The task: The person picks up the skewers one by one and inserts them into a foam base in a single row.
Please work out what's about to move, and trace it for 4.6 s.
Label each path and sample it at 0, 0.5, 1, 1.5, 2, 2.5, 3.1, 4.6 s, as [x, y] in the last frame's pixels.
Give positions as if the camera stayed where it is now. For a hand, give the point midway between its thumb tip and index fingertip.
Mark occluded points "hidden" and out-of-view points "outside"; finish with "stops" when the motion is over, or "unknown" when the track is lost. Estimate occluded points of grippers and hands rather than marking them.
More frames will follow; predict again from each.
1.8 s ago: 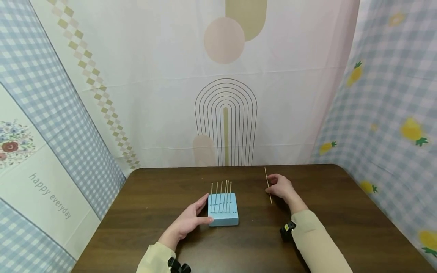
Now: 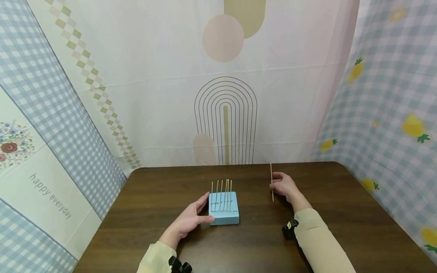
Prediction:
thin wooden skewer: [272, 183] [273, 181] [274, 180] [262, 178] [248, 181] [244, 182] [239, 188] hidden
right hand: [273, 180] [274, 180] [274, 178] [260, 177] [247, 181] [242, 185] [239, 192] unknown

